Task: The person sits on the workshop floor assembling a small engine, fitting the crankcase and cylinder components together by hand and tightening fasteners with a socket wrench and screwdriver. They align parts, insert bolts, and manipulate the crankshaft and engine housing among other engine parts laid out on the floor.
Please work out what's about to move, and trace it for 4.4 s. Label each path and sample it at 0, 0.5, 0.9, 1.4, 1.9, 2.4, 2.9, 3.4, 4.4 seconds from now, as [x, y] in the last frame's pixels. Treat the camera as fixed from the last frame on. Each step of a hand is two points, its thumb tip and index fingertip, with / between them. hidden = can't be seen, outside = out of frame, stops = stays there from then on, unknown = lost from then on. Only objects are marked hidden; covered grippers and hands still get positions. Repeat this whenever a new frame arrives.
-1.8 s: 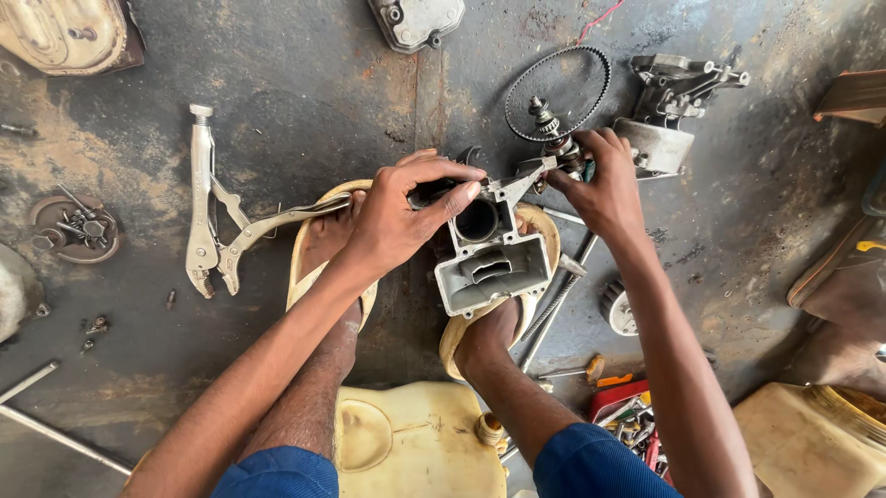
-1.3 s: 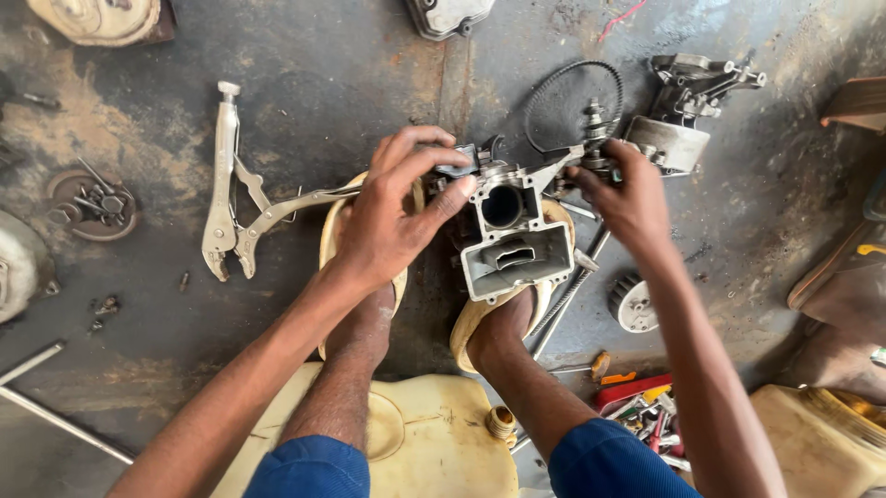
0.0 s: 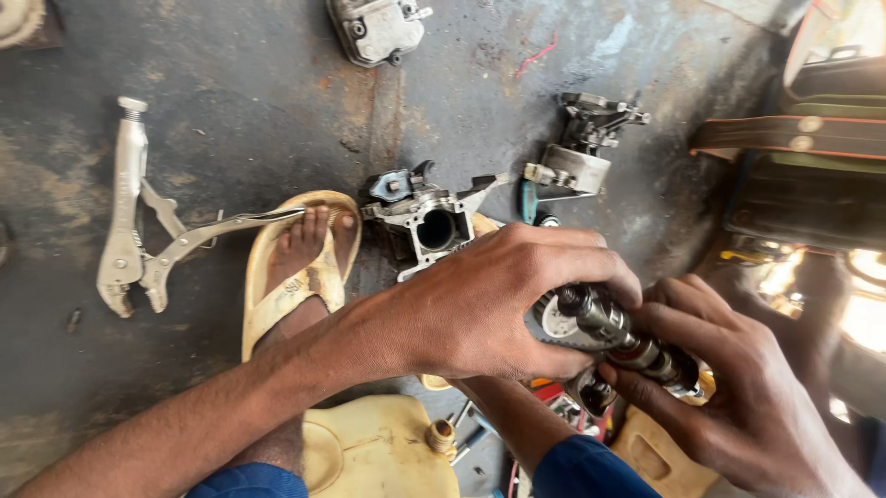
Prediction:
steel crankshaft with piston: [640, 349] [629, 342] [621, 344] [618, 318] [573, 308] [553, 309] [554, 324] [597, 393] [596, 242]
black toothed timing belt: hidden hidden hidden [527, 279] [492, 272] [501, 347] [473, 369] [516, 351] [625, 306]
left hand: [585, 365]/[628, 302] [598, 370]/[629, 297] [606, 393]/[646, 276] [541, 308]/[559, 283] [472, 283]/[489, 267] [459, 346]/[471, 325] [408, 336]/[485, 233] [593, 342]/[585, 351] [575, 225]/[600, 197]
right hand: [609, 380]/[618, 331] [605, 379]/[615, 331] [604, 377]/[611, 331] [599, 344]/[597, 291] [571, 341]/[569, 285] [565, 337]/[533, 294] [558, 381]/[518, 370] [599, 382]/[600, 365] [572, 328]/[638, 248]

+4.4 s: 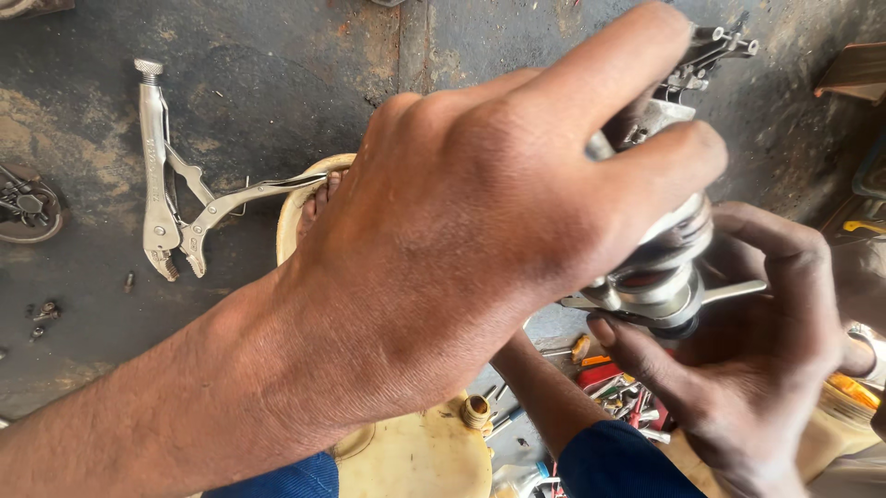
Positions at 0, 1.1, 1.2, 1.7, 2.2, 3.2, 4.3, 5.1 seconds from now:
steel crankshaft with piston: [644, 228] [623, 231] [622, 226] [592, 224] [543, 236] [499, 209] [495, 222] [500, 229]
black toothed timing belt: [678, 326] [675, 314] [678, 311] [643, 295] [595, 294] [490, 280] [499, 280] [497, 282]
aluminium engine cylinder block: hidden hidden hidden hidden [438, 145] [455, 260] [448, 252] [448, 252]
left hand: [613, 203]/[652, 162] [566, 198]/[636, 141] [566, 190]/[630, 139] [535, 195]/[602, 134] [490, 235]/[548, 157] [497, 211]/[526, 162] [474, 215]/[519, 181] [471, 220]/[520, 195]
right hand: [612, 332]/[718, 229] [569, 302]/[606, 240] [569, 302]/[598, 245] [535, 284]/[549, 239] [532, 284]/[532, 265] [499, 289]/[497, 249] [569, 283]/[549, 245] [548, 263]/[539, 242]

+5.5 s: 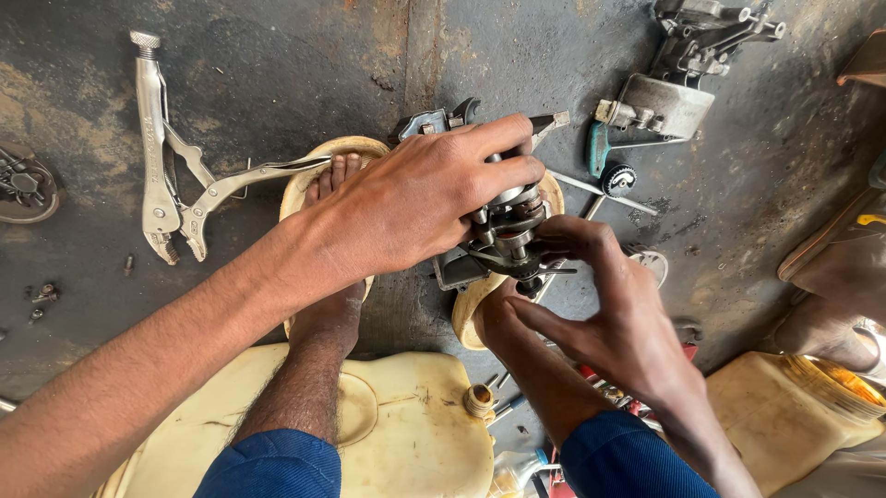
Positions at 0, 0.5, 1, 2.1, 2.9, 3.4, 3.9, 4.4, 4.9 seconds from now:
steel crankshaft with piston: [509, 214] [510, 208] [509, 209] [513, 203] [512, 200] [512, 195] [510, 193] [500, 186] [507, 185]
left hand: [477, 208]/[525, 185] [458, 215]/[529, 175] [455, 167]/[540, 123] [466, 219]/[465, 190] [470, 215]/[478, 169] [471, 215]/[477, 176] [470, 196]/[473, 166] [467, 188]/[473, 146] [468, 175]/[472, 148]
right hand: [513, 304]/[547, 225] [516, 282]/[551, 220] [517, 295]/[543, 185] [527, 290]/[550, 182] [528, 288]/[550, 183] [525, 284]/[549, 181] [521, 287]/[552, 187] [523, 274]/[516, 243] [523, 274]/[517, 248]

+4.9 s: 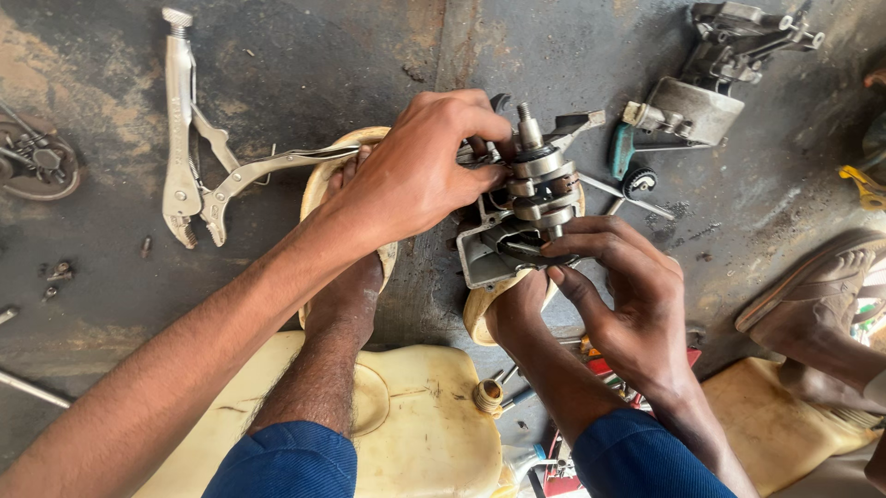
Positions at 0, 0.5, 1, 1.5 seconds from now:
steel crankshaft with piston: [543, 185] [544, 185] [553, 205] hidden
left hand: [503, 174]/[509, 146] [503, 174]/[511, 143] [500, 190]/[589, 168] [517, 211]/[595, 199]

